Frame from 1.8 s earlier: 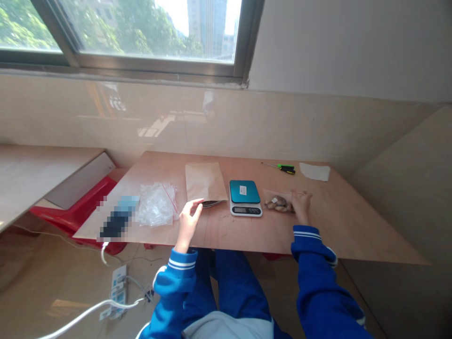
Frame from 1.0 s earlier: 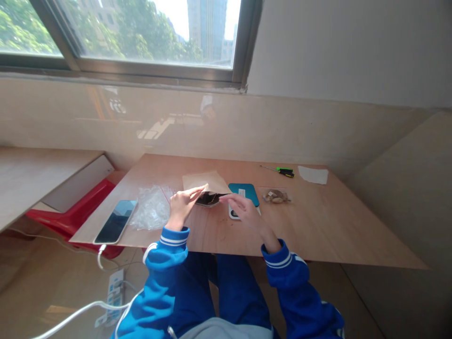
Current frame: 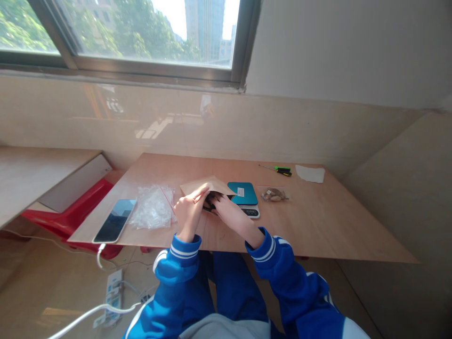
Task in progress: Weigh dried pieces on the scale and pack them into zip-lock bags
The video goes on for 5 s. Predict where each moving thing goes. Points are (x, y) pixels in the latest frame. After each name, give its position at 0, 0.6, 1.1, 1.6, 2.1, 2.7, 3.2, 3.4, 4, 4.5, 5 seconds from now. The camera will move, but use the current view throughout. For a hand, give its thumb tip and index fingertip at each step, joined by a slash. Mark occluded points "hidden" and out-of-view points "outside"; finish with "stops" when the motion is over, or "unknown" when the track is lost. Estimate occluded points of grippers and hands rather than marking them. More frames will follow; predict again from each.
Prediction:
handful of dried pieces: hidden hidden (225, 202) (240, 192) (241, 193) stops
handful of dried pieces: hidden hidden hidden hidden hidden hidden hidden hidden (253, 180) (247, 187) (246, 187)
left hand: (208, 191)/(205, 188) (208, 192)/(206, 189) (207, 185)/(204, 183) (205, 184)/(202, 183) (206, 187)/(203, 185) (208, 191)/(205, 189) (207, 196)/(205, 193) (206, 193)/(204, 190) (205, 195)/(202, 191) (206, 196)/(202, 193) (205, 200)/(202, 198)

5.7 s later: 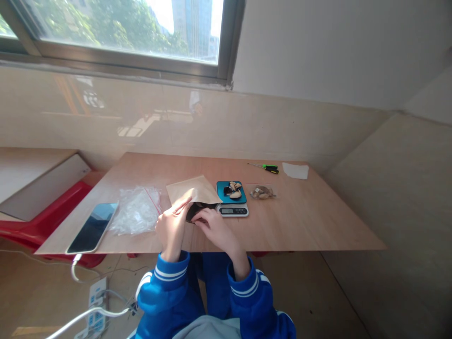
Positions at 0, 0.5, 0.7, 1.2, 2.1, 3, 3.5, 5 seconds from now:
brown kraft paper pouch: (193, 192) (192, 193) (192, 193) (189, 195) (192, 197) (190, 186) (191, 180) (191, 180)
clear zip-lock bag with red seal: hidden hidden hidden hidden hidden hidden (145, 206) (186, 201)
dried slice: hidden (223, 207) (228, 201) (226, 197) (226, 196) (226, 196) (226, 196) hidden
left hand: (190, 202)/(188, 198) (185, 204)/(185, 200) (180, 204)/(179, 200) (177, 206)/(177, 201) (181, 208)/(181, 202) (185, 200)/(186, 196) (154, 211)/(156, 205) (181, 203)/(180, 201)
right hand: (197, 221)/(190, 222) (228, 209)/(226, 208) (235, 205)/(232, 204) (227, 201)/(224, 197) (193, 221)/(187, 210) (188, 241)/(182, 233) (197, 243)/(190, 242) (227, 199)/(227, 186)

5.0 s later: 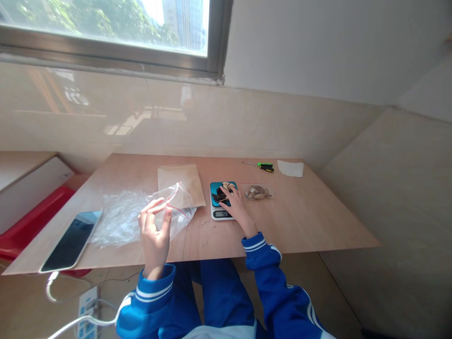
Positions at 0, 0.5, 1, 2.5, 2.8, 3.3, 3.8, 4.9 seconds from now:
clear zip-lock bag with red seal: (174, 208) (177, 209) (187, 213) (188, 208) (188, 208) (190, 212) (193, 212) (207, 227)
handful of dried pieces: (223, 194) (223, 194) (227, 193) (192, 212) (192, 212) hidden hidden hidden
left hand: (169, 211)/(168, 208) (174, 209)/(170, 206) (183, 210)/(180, 203) (181, 215)/(178, 205) (178, 214)/(174, 202) (182, 213)/(178, 201) unknown
right hand: (221, 201)/(221, 187) (224, 199)/(219, 193) (228, 194)/(227, 193) (218, 194)/(220, 181) (223, 190)/(223, 190) (200, 203)/(194, 195) (197, 217)/(200, 198) (228, 215)/(223, 213)

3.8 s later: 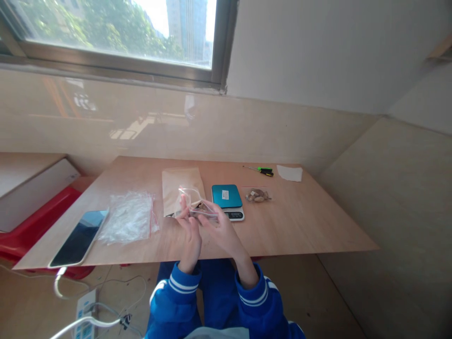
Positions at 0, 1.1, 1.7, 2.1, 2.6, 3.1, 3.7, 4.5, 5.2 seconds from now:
clear zip-lock bag with red seal: (197, 211) (210, 224) (211, 225) (210, 225) (211, 226) (213, 226) (212, 224) (210, 228) (211, 230)
right hand: (201, 216)/(204, 199) (231, 213)/(225, 212) (237, 209)/(232, 212) (240, 211)/(233, 210) (246, 209)/(236, 209) (247, 208)/(239, 212) (235, 209)/(233, 211) (236, 212)/(235, 212) (233, 215)/(231, 219)

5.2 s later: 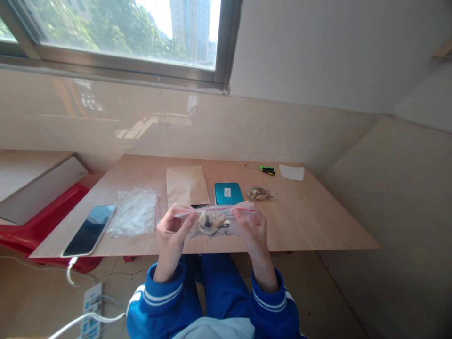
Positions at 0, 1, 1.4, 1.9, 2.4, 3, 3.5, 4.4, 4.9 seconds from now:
clear zip-lock bag with red seal: (214, 222) (216, 226) (216, 226) (216, 228) (218, 226) (216, 224) (216, 223) (241, 218) (260, 206)
left hand: (195, 213)/(193, 216) (198, 216)/(200, 219) (199, 218)/(199, 220) (205, 221)/(206, 220) (207, 217)/(209, 216) (212, 217)/(213, 217) (212, 216)/(212, 216) (199, 208)/(204, 204) (171, 211)/(170, 204)
right hand: (235, 209)/(233, 213) (230, 215)/(229, 219) (231, 214)/(231, 219) (226, 217)/(226, 219) (227, 216)/(227, 214) (221, 215)/(222, 216) (220, 213)/(225, 212) (251, 199)/(254, 195) (272, 198)/(283, 195)

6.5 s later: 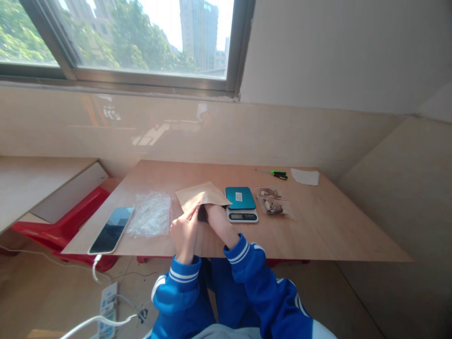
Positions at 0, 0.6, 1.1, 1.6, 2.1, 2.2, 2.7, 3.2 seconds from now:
handful of dried pieces: hidden (226, 210) (242, 193) stops
left hand: (196, 208)/(195, 203) (200, 199)/(200, 196) (197, 200)/(197, 196) (197, 201)/(197, 196) (201, 202)/(200, 197) (200, 204)/(199, 200) (198, 209)/(198, 204) (191, 210)/(192, 203)

